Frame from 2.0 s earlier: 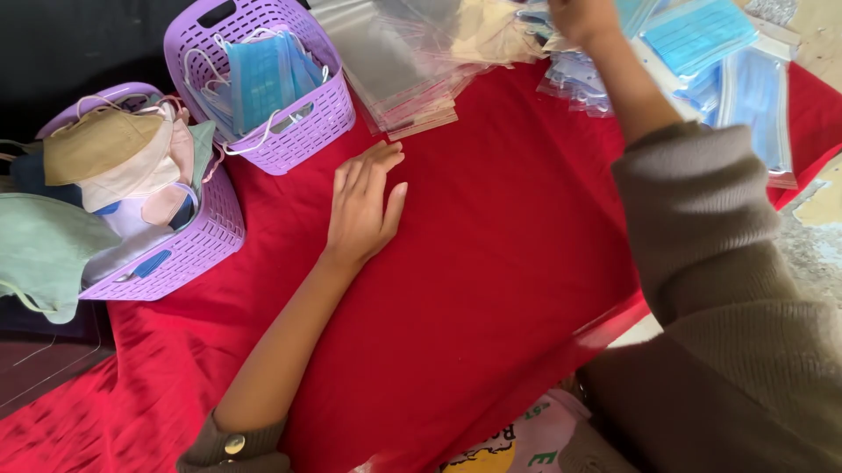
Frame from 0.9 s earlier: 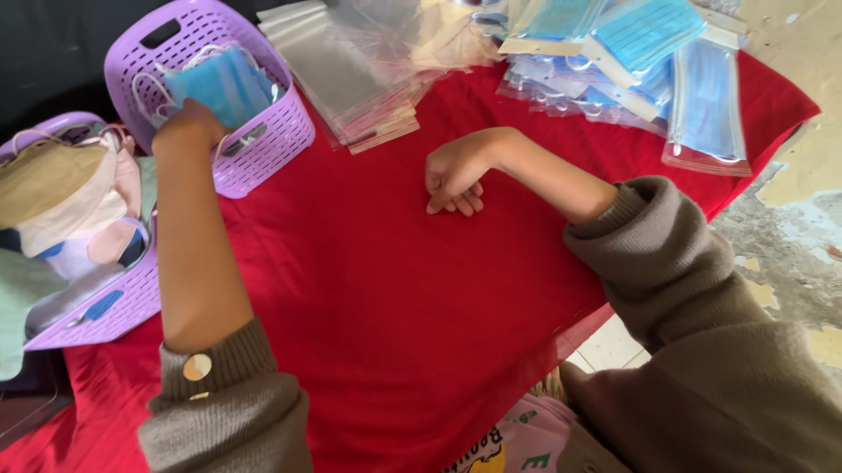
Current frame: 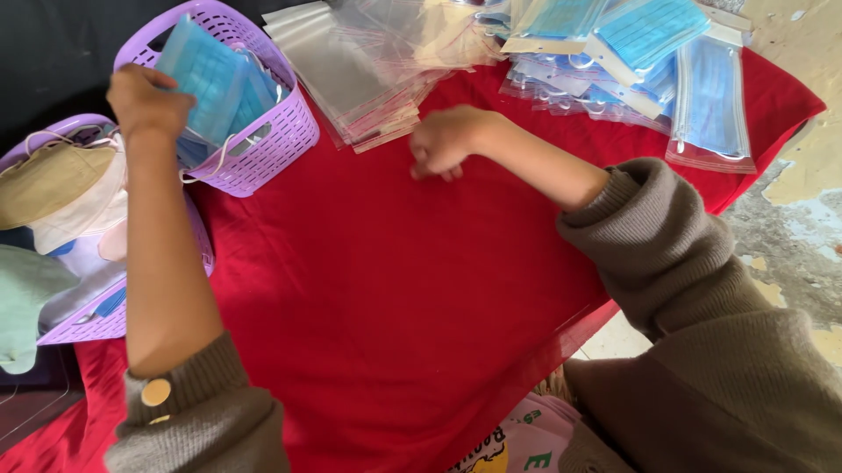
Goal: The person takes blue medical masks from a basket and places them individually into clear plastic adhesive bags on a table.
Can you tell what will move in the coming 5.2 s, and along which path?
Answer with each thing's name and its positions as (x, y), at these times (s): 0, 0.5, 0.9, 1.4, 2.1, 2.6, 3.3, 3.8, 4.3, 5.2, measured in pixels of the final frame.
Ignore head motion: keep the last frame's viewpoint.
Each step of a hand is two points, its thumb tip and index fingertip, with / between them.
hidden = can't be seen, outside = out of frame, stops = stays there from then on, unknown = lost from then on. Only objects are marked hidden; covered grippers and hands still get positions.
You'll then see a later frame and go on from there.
blue medical mask: (201, 76) (288, 166) (397, 278) (394, 278) (394, 278) (394, 278) (394, 278) (394, 278) (400, 276) (365, 194)
clear plastic adhesive bag: (329, 68) (329, 68) (329, 68) (326, 66) (379, 158) (398, 177) (354, 313) (301, 219) (270, 244) (274, 229)
right hand: (417, 181)/(445, 183) (376, 116)/(356, 106) (376, 108)/(376, 115) (376, 119)/(383, 114) (354, 143)/(340, 132) (394, 169)/(342, 148) (384, 188)/(385, 192) (357, 160)/(326, 121) (376, 233)/(338, 205) (331, 159)/(344, 134)

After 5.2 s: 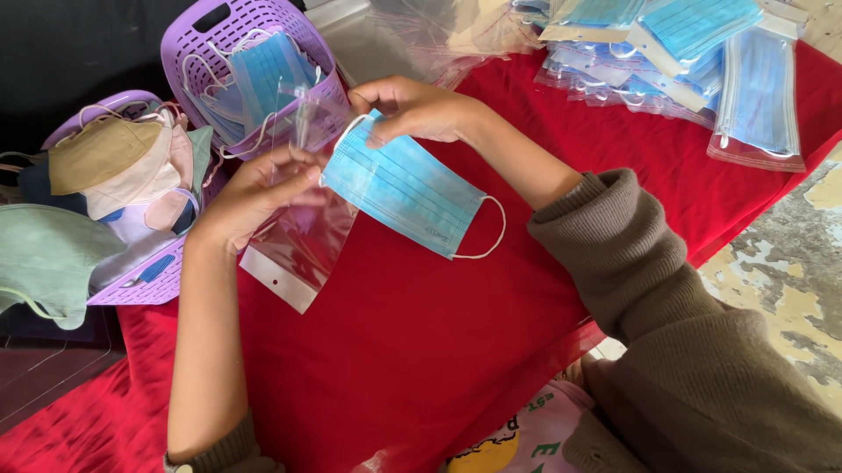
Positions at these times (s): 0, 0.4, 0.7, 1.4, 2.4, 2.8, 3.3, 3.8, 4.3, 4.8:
blue medical mask: (403, 185) (407, 186) (401, 197) (444, 154) (465, 123) (445, 159) (457, 189) (448, 187) (437, 193) (420, 194)
clear plastic adhesive bag: (305, 217) (323, 193) (331, 203) (329, 205) (342, 223) (359, 238) (351, 277) (342, 276) stops
left hand: (319, 175)/(319, 170) (314, 157)/(314, 152) (320, 169)/(319, 161) (323, 167)/(346, 175) (356, 196)/(381, 190) (339, 199)/(386, 186) (368, 205)/(401, 199) (373, 202)/(392, 194) (372, 199)/(385, 183) (359, 187)/(377, 179)
right hand: (364, 148)/(378, 124) (359, 147)/(345, 126) (360, 170)/(357, 151) (391, 134)/(397, 112) (409, 97)/(387, 75) (383, 140)/(371, 116) (399, 187)/(350, 141) (388, 175)/(352, 137) (383, 184)/(336, 137) (376, 182)/(309, 151)

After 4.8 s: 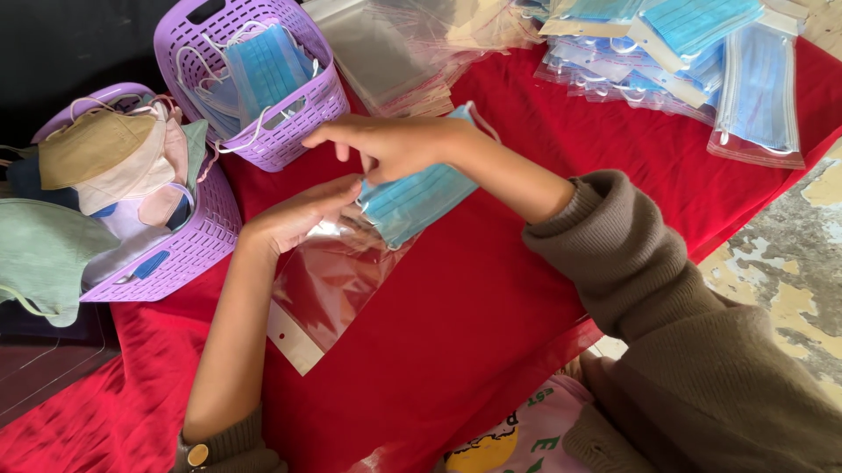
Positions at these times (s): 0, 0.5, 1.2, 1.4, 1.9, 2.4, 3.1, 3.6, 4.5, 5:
blue medical mask: (421, 188) (397, 154) (395, 138) (391, 135) (391, 134) (367, 164) (359, 184) (350, 179) (341, 191) (339, 210)
clear plastic adhesive bag: (342, 273) (335, 252) (331, 250) (329, 250) (327, 249) (336, 237) (341, 229) (344, 217) (336, 206) (337, 217)
left hand: (358, 182)/(376, 174) (341, 165)/(351, 154) (332, 163)/(346, 153) (344, 178)/(358, 161) (351, 193)/(361, 174) (352, 177)/(366, 154) (358, 172)/(371, 151) (342, 155)/(356, 135) (319, 145)/(334, 107) (315, 138)/(334, 105)
right hand: (375, 176)/(308, 144) (401, 91)/(422, 84) (406, 93)/(424, 85) (402, 80)/(420, 75) (398, 91)/(407, 72) (368, 126)/(389, 98) (362, 143)/(395, 114) (350, 132)/(362, 131) (329, 123)/(332, 124) (335, 136)/(322, 109)

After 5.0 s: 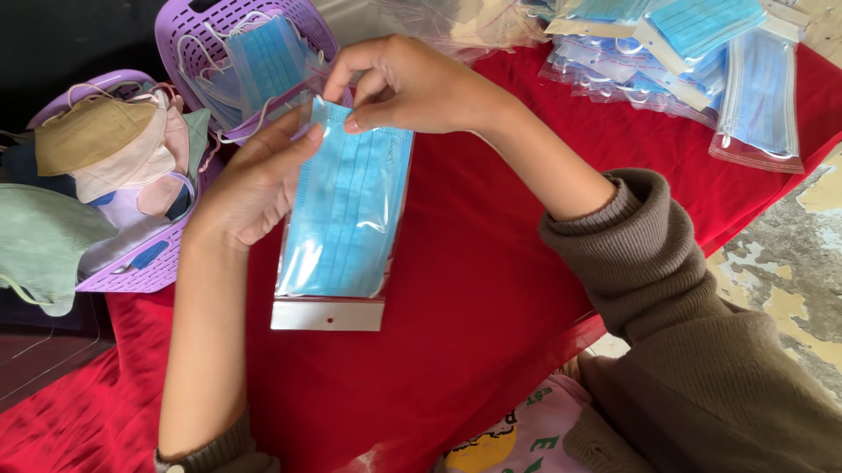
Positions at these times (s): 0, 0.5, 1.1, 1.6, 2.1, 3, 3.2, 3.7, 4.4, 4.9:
blue medical mask: (346, 204) (318, 138) (395, 16) outside outside outside stops
clear plastic adhesive bag: (343, 210) (320, 144) (405, 34) outside outside outside stops
blue medical mask: (268, 60) (268, 60) (268, 60) (268, 60) (268, 60) (271, 54) (270, 56) (259, 61) (381, 198) (422, 261)
clear plastic adhesive bag: (355, 22) (355, 22) (355, 22) (355, 22) (355, 22) (355, 22) (355, 22) (355, 22) (355, 22) (392, 42)
left hand: (322, 131)/(340, 99) (272, 104)/(272, 67) (283, 106)/(252, 60) (306, 119)/(283, 73) (296, 120)/(280, 78) (275, 94)/(230, 89) (271, 108)/(222, 81) (252, 96)/(200, 78) (307, 108)/(314, 98) (390, 182)/(388, 157)
right hand: (341, 130)/(328, 102) (332, 70)/(343, 5) (453, 22)/(460, 17) (553, 0)/outside outside (472, 125)/(489, 136) (471, 126)/(490, 135) (470, 127)/(488, 135) (424, 87)/(430, 94) (433, 85)/(429, 81)

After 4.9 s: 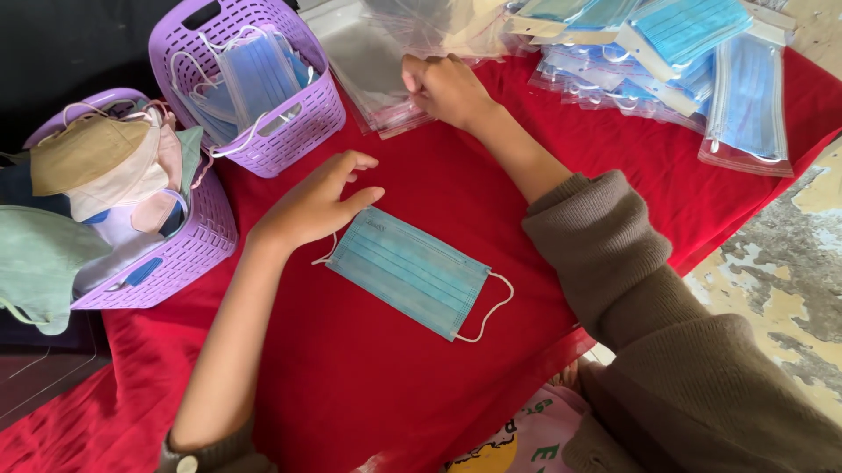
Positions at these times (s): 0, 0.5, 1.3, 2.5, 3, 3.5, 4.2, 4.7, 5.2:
blue medical mask: (408, 272) (408, 272) (408, 272) (408, 272) (408, 263) (396, 199) (382, 196) (393, 165) (460, 94)
clear plastic adhesive bag: (368, 59) (401, 18) (392, 177) (330, 205) (318, 200) (304, 208) (332, 213) (328, 192) (342, 213)
left hand: (377, 193)/(375, 169) (360, 170)/(359, 145) (376, 167)/(383, 168) (331, 165)/(341, 149) (299, 151)/(321, 156) (302, 161)/(319, 168) (316, 160)/(331, 171) (302, 140)/(321, 145) (345, 166)/(360, 161)
right hand: (420, 95)/(416, 92) (408, 72)/(402, 82) (390, 95)/(368, 90) (380, 172)/(368, 143) (385, 222)/(389, 208) (359, 162)/(374, 148) (345, 161)/(364, 136) (360, 118)/(371, 100) (412, 43)/(411, 29)

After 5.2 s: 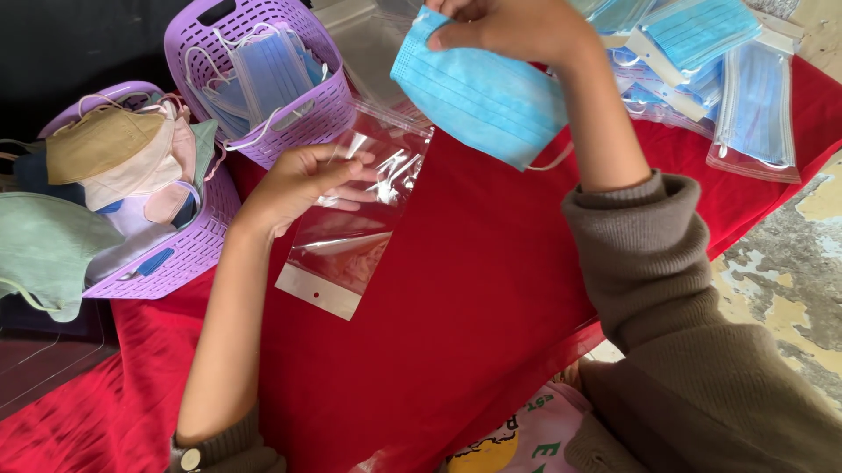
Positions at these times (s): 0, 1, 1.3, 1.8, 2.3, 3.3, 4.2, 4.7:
blue medical mask: (480, 95) (445, 125) (455, 138) (459, 133) (459, 132) (461, 166) (437, 167) (425, 183)
clear plastic adhesive bag: (355, 210) (362, 223) (361, 224) (361, 221) (359, 222) (353, 234) (338, 238) (342, 237)
left hand: (359, 164)/(373, 160) (377, 191)/(402, 185) (376, 189)/(402, 186) (380, 188)/(394, 164) (378, 156)/(388, 155) (386, 175)/(391, 163) (369, 164)/(361, 173) (378, 187)/(383, 188)
right hand: (429, 44)/(428, 31) (399, 90)/(395, 91) (405, 107)/(390, 95) (410, 88)/(395, 80) (410, 87)/(393, 82) (401, 142)/(379, 127) (406, 144)/(334, 50) (394, 158)/(307, 99)

